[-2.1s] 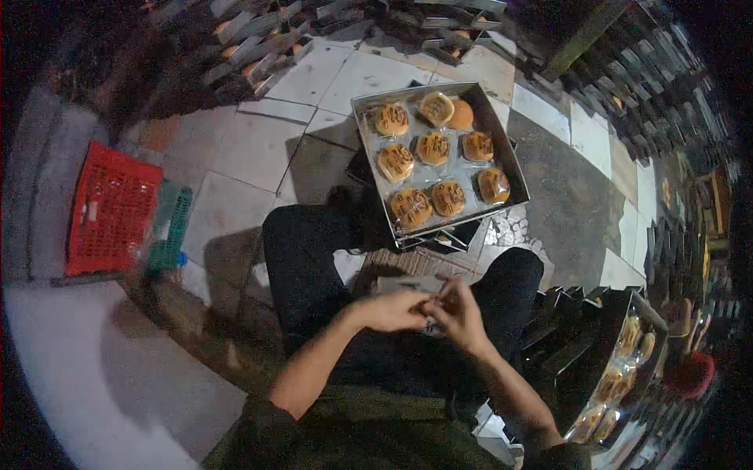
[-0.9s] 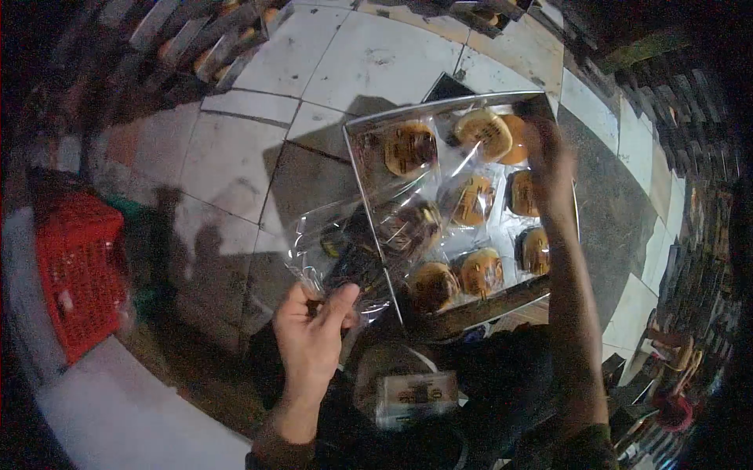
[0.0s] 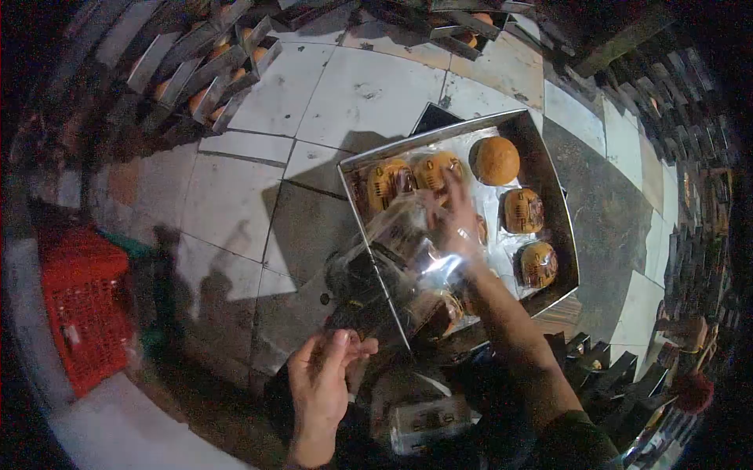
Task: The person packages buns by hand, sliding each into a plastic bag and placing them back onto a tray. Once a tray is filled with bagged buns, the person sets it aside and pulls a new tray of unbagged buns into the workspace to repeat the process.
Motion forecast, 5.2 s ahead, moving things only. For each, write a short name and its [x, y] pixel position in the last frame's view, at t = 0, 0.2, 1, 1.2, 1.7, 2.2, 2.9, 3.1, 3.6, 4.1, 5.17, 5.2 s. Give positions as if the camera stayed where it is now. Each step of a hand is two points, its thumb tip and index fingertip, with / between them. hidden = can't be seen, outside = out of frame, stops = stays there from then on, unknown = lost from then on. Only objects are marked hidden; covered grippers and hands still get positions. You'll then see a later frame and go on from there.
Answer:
round golden bun: [495, 161] [493, 161] [540, 367] outside [390, 444] [384, 400] [386, 366] [385, 349] [410, 405] [402, 415] [491, 151] [491, 151]
clear printed plastic bag: [382, 276] [397, 282] [484, 239] [403, 319] [394, 337] [395, 312] [396, 316] [385, 302] [406, 369] [406, 390] [491, 151] [491, 151]
left hand: [338, 331]/[348, 328] [334, 339]/[343, 332] [368, 442]/[316, 415] outside outside outside outside outside outside outside outside outside
right hand: [441, 195]/[454, 160] [502, 146]/[521, 137] outside/[577, 408] outside outside outside outside outside outside outside [585, 273]/[588, 261] [580, 274]/[580, 267]

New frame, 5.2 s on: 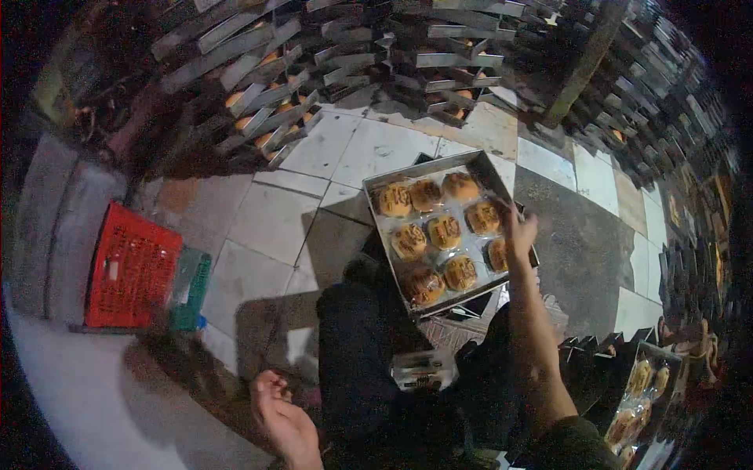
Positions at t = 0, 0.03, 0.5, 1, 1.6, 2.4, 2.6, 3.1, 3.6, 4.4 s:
square metal baking tray: [448, 233] [448, 233] [455, 231] [677, 306] [647, 452] [645, 428] stops
bun in printed plastic bag: [426, 195] [426, 195] [426, 195] [706, 172] [677, 424] [670, 407] hidden hidden hidden hidden
round golden bun: [460, 187] [460, 187] [460, 187] hidden hidden [665, 443] hidden hidden hidden hidden
clear printed plastic bag: [460, 187] [460, 187] [460, 187] hidden hidden [665, 443] hidden hidden hidden hidden
clear printed plastic bag: hidden hidden hidden hidden hidden [421, 389] [416, 382] [444, 397] [431, 351] [397, 350]
left hand: [256, 383]/[269, 377] [265, 381]/[276, 376] [364, 371]/[357, 365] [370, 375]/[367, 369] [370, 372]/[366, 368] [428, 376]/[426, 370] [415, 370]/[412, 365] [442, 388]/[445, 373] [419, 347]/[414, 342] [399, 304]/[382, 300]
right hand: [505, 212]/[512, 212] [511, 224]/[516, 226] [475, 280]/[469, 284] [637, 430]/[631, 418] outside [434, 395]/[433, 378] [430, 389]/[431, 373] [454, 396]/[454, 375] [456, 358]/[458, 346] [440, 381]/[442, 376]

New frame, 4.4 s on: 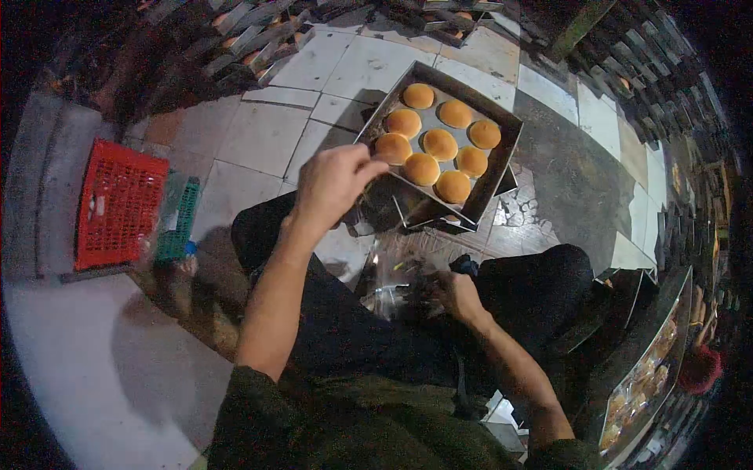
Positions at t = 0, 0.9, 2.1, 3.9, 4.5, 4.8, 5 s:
clear printed plastic bag: [382, 223] [376, 199] [408, 155] [353, 206] [397, 207] [355, 279] [331, 279]
round golden bun: [453, 187] [453, 187] [455, 191] [336, 194] [394, 198] [355, 291] [330, 288]
left hand: [385, 167]/[367, 166] [340, 179]/[330, 191] [375, 147]/[378, 155] [279, 191]/[340, 154] [330, 206]/[384, 188] [316, 276]/[317, 274] [302, 275]/[298, 279]
right hand: [432, 283]/[435, 278] [439, 310]/[442, 297] [450, 187]/[446, 176] [408, 302]/[404, 286] [434, 304]/[456, 246] [376, 267]/[374, 256] [355, 268]/[356, 263]

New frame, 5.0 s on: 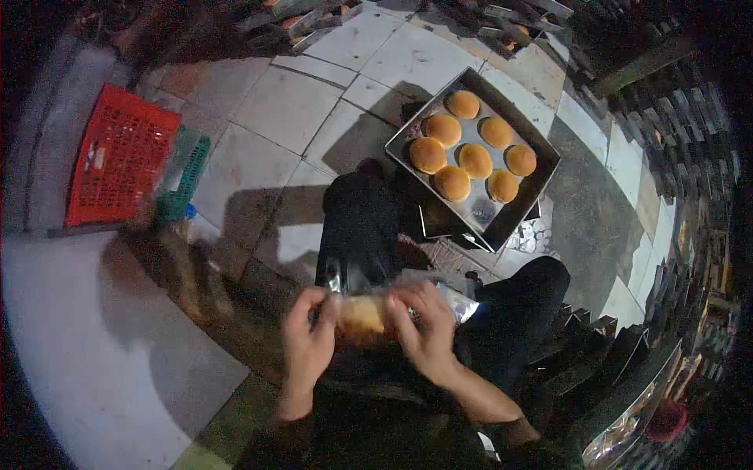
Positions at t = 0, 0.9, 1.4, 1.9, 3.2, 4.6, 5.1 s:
clear printed plastic bag: [362, 305] [369, 312] [488, 215] stops
round golden bun: [362, 317] [369, 312] [488, 215] stops
round golden bun: [502, 186] [502, 186] [502, 186] [502, 186] [508, 266] [438, 235] [406, 233]
clear printed plastic bag: hidden hidden [451, 301] [500, 271] [461, 251] [445, 244] [413, 260]
left hand: [336, 303]/[328, 303] [329, 314]/[336, 310] [430, 294]/[429, 281] [469, 245]/[468, 249] [459, 214]/[458, 206] [384, 210]/[428, 192] [333, 206]/[406, 180]
right hand: [395, 304]/[396, 296] [401, 352]/[410, 334] [474, 269]/[480, 259] [543, 253]/[532, 258] [528, 257]/[526, 226] [417, 332]/[432, 288] [452, 337]/[463, 327]

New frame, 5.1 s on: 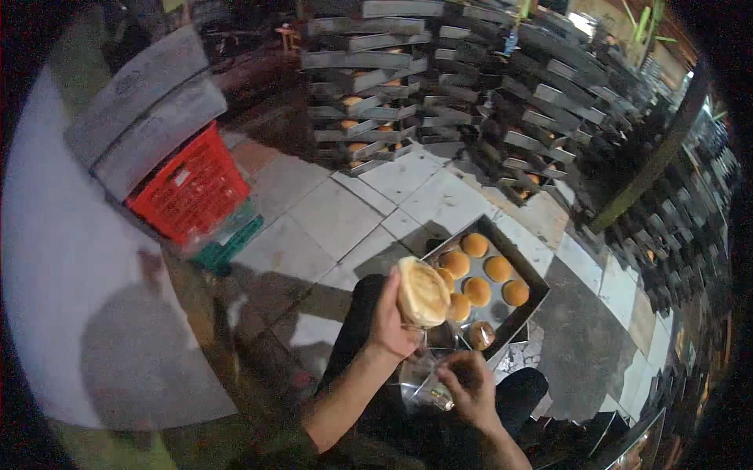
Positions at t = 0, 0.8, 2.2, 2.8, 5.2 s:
round golden bun: [422, 294] [379, 378] [388, 378] [374, 367] [503, 310]
clear printed plastic bag: [424, 308] [384, 371] [386, 374] [376, 352] [503, 310]
left hand: [391, 267]/[427, 265] [365, 343]/[363, 343] [371, 322]/[374, 316] [368, 315]/[372, 317] unknown
right hand: [440, 370]/[448, 362] [407, 363]/[407, 351] [443, 320]/[438, 326] [433, 321]/[430, 329] [531, 305]/[550, 292]

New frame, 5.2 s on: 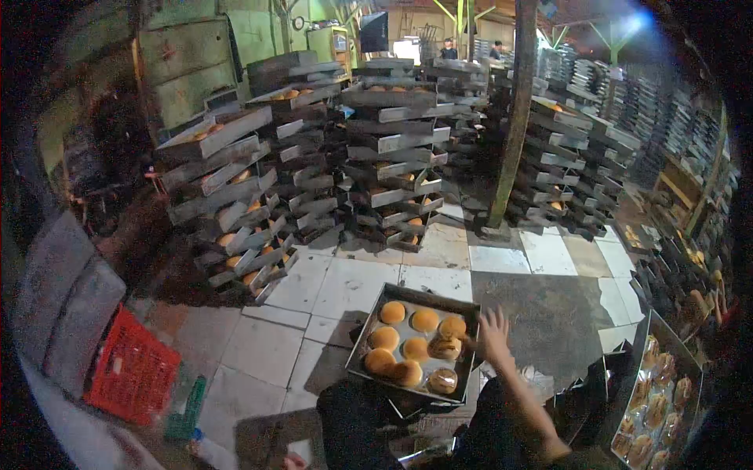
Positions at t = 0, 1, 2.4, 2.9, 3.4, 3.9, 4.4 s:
round golden bun: [452, 328] [452, 328] [452, 328] [452, 328] [448, 326] [439, 334] [385, 398]
clear printed plastic bag: hidden hidden [430, 393] [384, 336] [380, 341] [418, 349] [384, 384]
right hand: [459, 343]/[470, 321] [427, 446]/[422, 433] [460, 368]/[457, 371] [457, 328]/[459, 326] [443, 316]/[453, 311] [454, 318]/[446, 320] [389, 444]/[399, 409]

